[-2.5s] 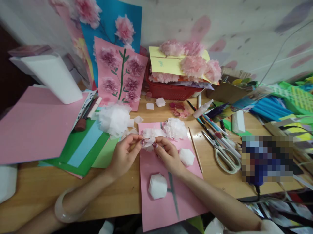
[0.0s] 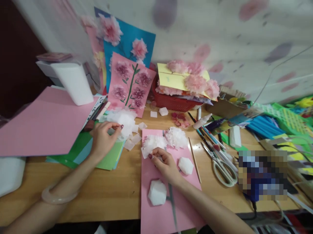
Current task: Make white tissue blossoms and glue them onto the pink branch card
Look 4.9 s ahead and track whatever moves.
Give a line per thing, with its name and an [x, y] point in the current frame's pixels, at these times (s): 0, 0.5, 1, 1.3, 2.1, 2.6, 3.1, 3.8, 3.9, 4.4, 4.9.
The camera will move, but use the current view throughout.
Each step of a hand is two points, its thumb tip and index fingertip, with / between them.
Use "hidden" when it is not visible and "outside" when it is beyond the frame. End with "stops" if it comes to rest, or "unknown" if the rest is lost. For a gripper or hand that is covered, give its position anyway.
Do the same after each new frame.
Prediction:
small stack of white tissue squares: [146, 152] [135, 151] [144, 149] [150, 147] [151, 163] [147, 156] [146, 155] [145, 154] [146, 153] [147, 155] [147, 158]
left hand: [121, 127]/[120, 128] [110, 124]/[110, 122] [113, 129]/[113, 124] [125, 139]/[125, 134] [143, 154]/[141, 159] [142, 155]/[137, 163] [138, 151]/[143, 157] [137, 149]/[142, 153] [136, 147]/[139, 146] [142, 153]/[140, 151] [144, 154]/[142, 154]
right hand: [150, 155]/[151, 158] [136, 153]/[139, 155] unknown

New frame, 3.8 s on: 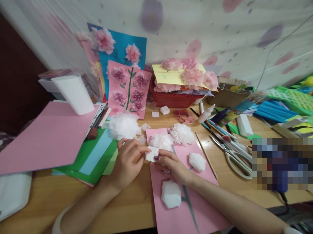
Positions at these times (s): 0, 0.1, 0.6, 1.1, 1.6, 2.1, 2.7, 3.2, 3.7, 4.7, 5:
small stack of white tissue squares: [152, 154] [153, 153] [154, 155] [155, 158] [155, 160] [154, 152] [154, 152] [155, 153] [152, 151] [153, 153] [154, 154]
thin white tissue square: hidden hidden hidden hidden hidden hidden hidden hidden hidden [144, 144] [133, 133]
left hand: [143, 150]/[149, 152] [141, 147]/[145, 146] [149, 153]/[147, 151] [151, 154]/[149, 154] [153, 156]/[149, 152] [153, 154]/[154, 151] [149, 151]/[148, 154] [151, 154]/[147, 157] [150, 152]/[149, 149] [142, 140]/[140, 144] [130, 133]/[128, 136]
right hand: [155, 160]/[154, 163] [155, 158]/[154, 162] [157, 153]/[159, 162] [158, 153]/[159, 162] [159, 155]/[164, 163] [157, 153]/[157, 162] [157, 151]/[158, 161] [156, 152]/[157, 161] [154, 153]/[155, 161] [154, 153]/[154, 159] [159, 157]/[162, 160]

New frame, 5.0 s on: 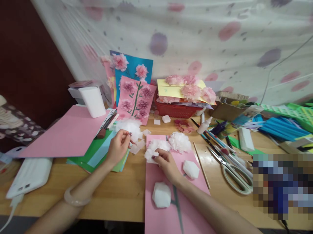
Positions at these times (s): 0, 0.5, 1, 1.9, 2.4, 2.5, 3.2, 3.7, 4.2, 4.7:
small stack of white tissue squares: [150, 155] [149, 156] [148, 158] [145, 160] [145, 157] [144, 156] [146, 156] [146, 158] [150, 151] [153, 149]
thin white tissue square: hidden hidden hidden hidden hidden hidden [136, 137] [144, 144] [144, 146] [135, 131]
left hand: [131, 136]/[130, 138] [147, 160]/[150, 154] [144, 159]/[145, 156] [143, 156]/[143, 156] [131, 138]/[129, 134] [137, 145]/[137, 143] [138, 134]/[135, 137] [145, 139]/[142, 143] [146, 142]/[145, 145] [135, 135]/[135, 130]
right hand: [153, 158]/[156, 162] [150, 157]/[149, 161] [149, 162]/[146, 163] [145, 163]/[147, 167] [145, 160]/[148, 165] [145, 159]/[148, 164] [146, 157]/[151, 163] [148, 161]/[145, 162] [151, 153]/[151, 162] [154, 152]/[162, 161]

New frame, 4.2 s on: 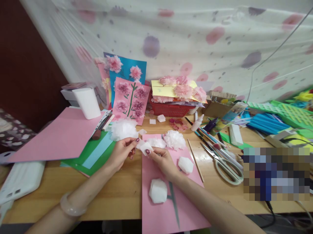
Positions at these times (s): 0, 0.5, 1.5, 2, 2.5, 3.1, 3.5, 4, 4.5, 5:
thin white tissue square: [140, 144] [131, 130] hidden hidden hidden hidden hidden hidden hidden hidden
left hand: [142, 139]/[140, 143] [131, 134]/[130, 129] [147, 153]/[148, 149] [144, 151]/[143, 154] [145, 153]/[141, 152] [142, 152]/[145, 149] [144, 153]/[146, 149] [142, 151]/[145, 149] [139, 145]/[139, 146] [126, 133]/[125, 133]
right hand: [147, 150]/[147, 159] [150, 149]/[157, 158] [153, 148]/[158, 157] [150, 149]/[155, 160] [148, 151]/[148, 156] [146, 151]/[148, 154] [147, 150]/[148, 154] [146, 152]/[149, 155] stops

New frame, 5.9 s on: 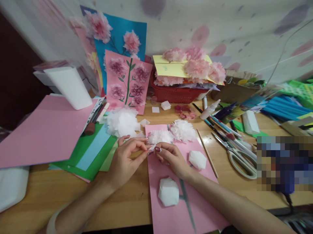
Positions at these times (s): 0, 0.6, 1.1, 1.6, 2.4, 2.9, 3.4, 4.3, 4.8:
thin white tissue square: hidden hidden hidden [143, 142] [144, 143] [145, 143] [129, 133] hidden hidden
left hand: [148, 150]/[145, 152] [150, 152]/[146, 150] [145, 148]/[148, 147] [139, 140]/[140, 140] [142, 143]/[140, 138] [142, 144]/[141, 139] [125, 131]/[125, 125] [151, 153]/[154, 143] [146, 150]/[146, 153]
right hand: [155, 147]/[155, 157] [154, 149]/[153, 154] [153, 151]/[154, 154] [154, 150]/[153, 155] [156, 152]/[155, 154] [151, 150]/[154, 157] [151, 150]/[152, 155] [156, 150]/[161, 157] [158, 147]/[160, 161]

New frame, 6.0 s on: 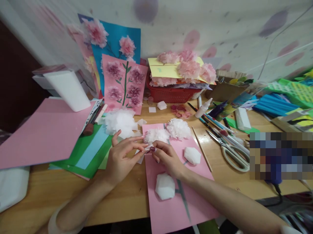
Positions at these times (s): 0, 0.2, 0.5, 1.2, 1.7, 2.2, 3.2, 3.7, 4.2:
small stack of white tissue squares: [149, 148] [149, 147] [146, 146] [145, 146] hidden hidden [145, 154] [147, 145] [147, 142]
thin white tissue square: [139, 158] [139, 158] [139, 158] [139, 158] [139, 158] [138, 157] [145, 155] [147, 145] [147, 143]
left hand: [144, 147]/[143, 152] [146, 150]/[142, 146] [140, 145]/[137, 138] [120, 127]/[114, 125] [127, 137]/[131, 133] [139, 150]/[137, 153] [144, 152]/[145, 148] [139, 150]/[149, 143] [125, 132]/[125, 123]
right hand: [151, 148]/[151, 155] [151, 147]/[150, 153] [148, 149]/[147, 155] [149, 150]/[148, 155] [140, 150]/[136, 140] [151, 142]/[150, 150] [148, 150]/[150, 156] [150, 144]/[150, 149] [150, 146]/[151, 149]

